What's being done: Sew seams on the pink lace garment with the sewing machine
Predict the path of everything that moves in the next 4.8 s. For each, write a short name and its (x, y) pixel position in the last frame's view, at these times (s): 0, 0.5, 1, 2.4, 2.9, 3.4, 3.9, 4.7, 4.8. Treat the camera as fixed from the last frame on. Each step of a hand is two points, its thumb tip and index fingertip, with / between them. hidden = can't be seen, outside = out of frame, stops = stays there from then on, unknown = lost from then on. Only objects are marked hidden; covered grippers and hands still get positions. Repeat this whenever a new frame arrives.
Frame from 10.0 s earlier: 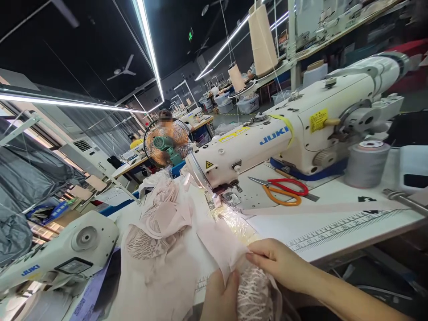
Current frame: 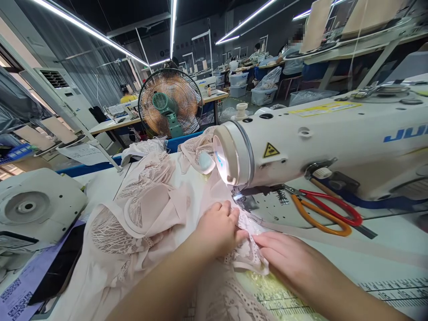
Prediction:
pink lace garment: (227, 254) (230, 252) (230, 250) (223, 263) (221, 261) (224, 259) (220, 252) (223, 244) (222, 242)
left hand: (248, 234)/(237, 209) (247, 234)/(237, 208) (243, 229)/(235, 205) (241, 242)/(245, 239) (233, 236)/(238, 235) (238, 234)/(240, 230) (232, 223)/(236, 225) (226, 211)/(229, 209) (225, 200)/(227, 201)
right hand: (266, 257)/(250, 253) (269, 253)/(252, 249) (267, 244)/(254, 250) (261, 236)/(257, 234) (253, 227)/(250, 227) (258, 226)/(246, 219) (261, 228)/(246, 219) (262, 225)/(249, 222) (261, 223)/(249, 222)

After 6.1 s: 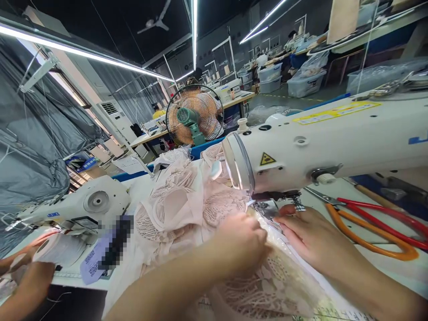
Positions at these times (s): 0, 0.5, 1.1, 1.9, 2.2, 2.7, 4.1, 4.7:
pink lace garment: (237, 254) (244, 243) (250, 246) (253, 250) (252, 249) (252, 242) (246, 224) (244, 218)
left hand: (268, 246)/(256, 239) (243, 208)/(236, 210) (238, 224)/(249, 214) (258, 227)/(251, 217) (257, 224)/(252, 215) (252, 220)/(248, 211) (230, 225)/(231, 193) (227, 215)/(229, 187)
right hand: (287, 223)/(277, 224) (270, 233)/(260, 222) (274, 253)/(260, 238) (274, 239)/(265, 235) (274, 237)/(265, 233) (275, 232)/(268, 231) (276, 242)/(265, 222) (275, 240)/(266, 223)

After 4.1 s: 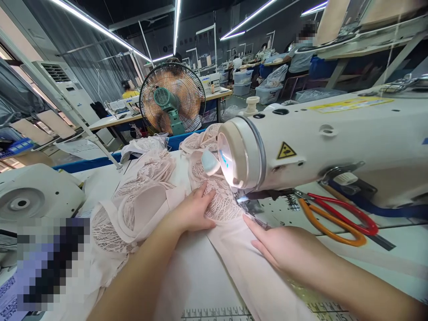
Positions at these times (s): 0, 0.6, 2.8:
pink lace garment: (229, 223) (227, 217) (212, 184)
left hand: (213, 226)/(214, 190) (210, 214)/(211, 183) (235, 238)/(239, 233)
right hand: (258, 241)/(245, 219) (258, 238)/(247, 219) (276, 246)/(249, 220)

